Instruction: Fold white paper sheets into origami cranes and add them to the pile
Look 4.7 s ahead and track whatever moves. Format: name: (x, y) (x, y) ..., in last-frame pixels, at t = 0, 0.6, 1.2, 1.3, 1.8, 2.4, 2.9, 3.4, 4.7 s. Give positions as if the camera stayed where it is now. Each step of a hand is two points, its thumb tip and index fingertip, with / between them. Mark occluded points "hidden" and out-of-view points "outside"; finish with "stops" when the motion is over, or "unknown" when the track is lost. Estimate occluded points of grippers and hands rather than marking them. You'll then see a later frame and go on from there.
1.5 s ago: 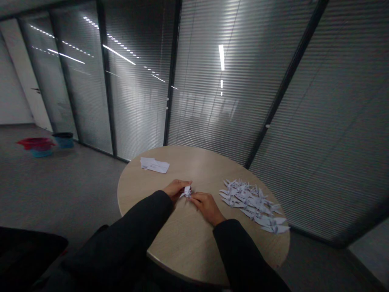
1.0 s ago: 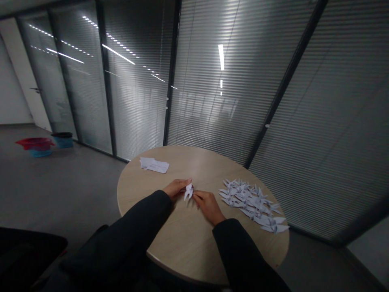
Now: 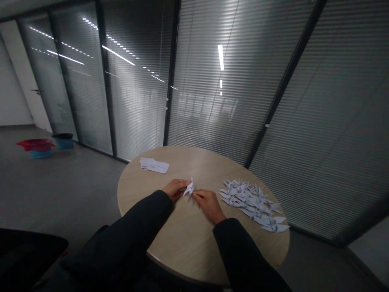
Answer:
white origami crane: (190, 189) (190, 190) (197, 182) (195, 184) (192, 189) (192, 191) stops
left hand: (192, 182)/(191, 188) (191, 183)/(191, 187) (196, 192)/(196, 172) (196, 190)/(197, 172) (195, 188)/(192, 185) (196, 192)/(192, 189) (197, 191)/(193, 189) (197, 192)/(193, 190) (197, 192)/(195, 195)
right hand: (193, 193)/(191, 199) (194, 192)/(189, 196) (197, 187)/(197, 197) (196, 188)/(196, 199) (198, 186)/(198, 187) (199, 190)/(196, 182) (198, 190)/(194, 182) (199, 191)/(194, 182) (198, 190)/(196, 190)

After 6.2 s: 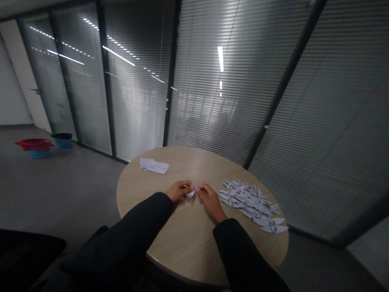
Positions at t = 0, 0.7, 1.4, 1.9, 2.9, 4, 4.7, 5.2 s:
white origami crane: (191, 193) (190, 194) (189, 194) (190, 192) (195, 190) (197, 184) (197, 182) (197, 179)
left hand: (197, 189)/(193, 191) (196, 188)/(193, 191) (196, 187)/(193, 191) (195, 187)/(193, 189) (195, 195)/(193, 186) (191, 182)/(190, 177) stops
right hand: (197, 189)/(198, 193) (195, 191)/(196, 195) (194, 191)/(194, 195) (196, 190)/(196, 193) (198, 186)/(199, 188) (204, 184)/(203, 188) (207, 183)/(206, 188) (210, 181)/(212, 181)

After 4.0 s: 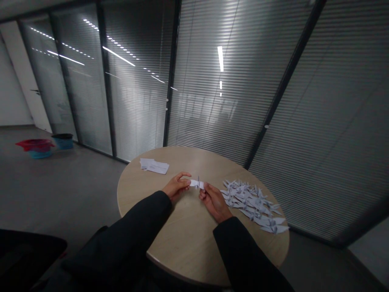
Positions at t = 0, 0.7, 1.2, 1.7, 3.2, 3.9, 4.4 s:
right hand: (204, 184)/(203, 188) (207, 183)/(206, 188) (211, 181)/(212, 180) (205, 186)/(203, 189) (197, 188)/(196, 182) unknown

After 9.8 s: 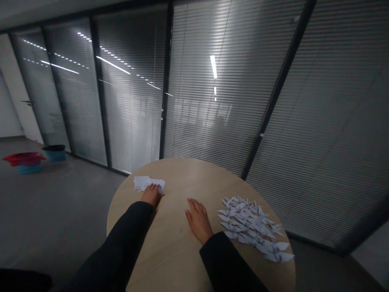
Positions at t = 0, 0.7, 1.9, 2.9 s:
left hand: (162, 194)/(159, 187) (184, 213)/(184, 202) unknown

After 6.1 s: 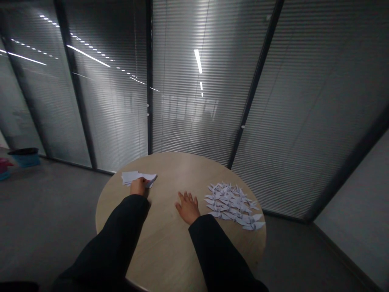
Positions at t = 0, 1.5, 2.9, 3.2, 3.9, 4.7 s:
white square paper sheet: (147, 178) (178, 186) (177, 185) (177, 182) (175, 183) (180, 191)
left hand: (149, 180)/(147, 183) (167, 178)/(164, 183) (168, 182)/(168, 184) (169, 183)/(167, 184) (174, 185)/(167, 177) (181, 191)/(178, 186)

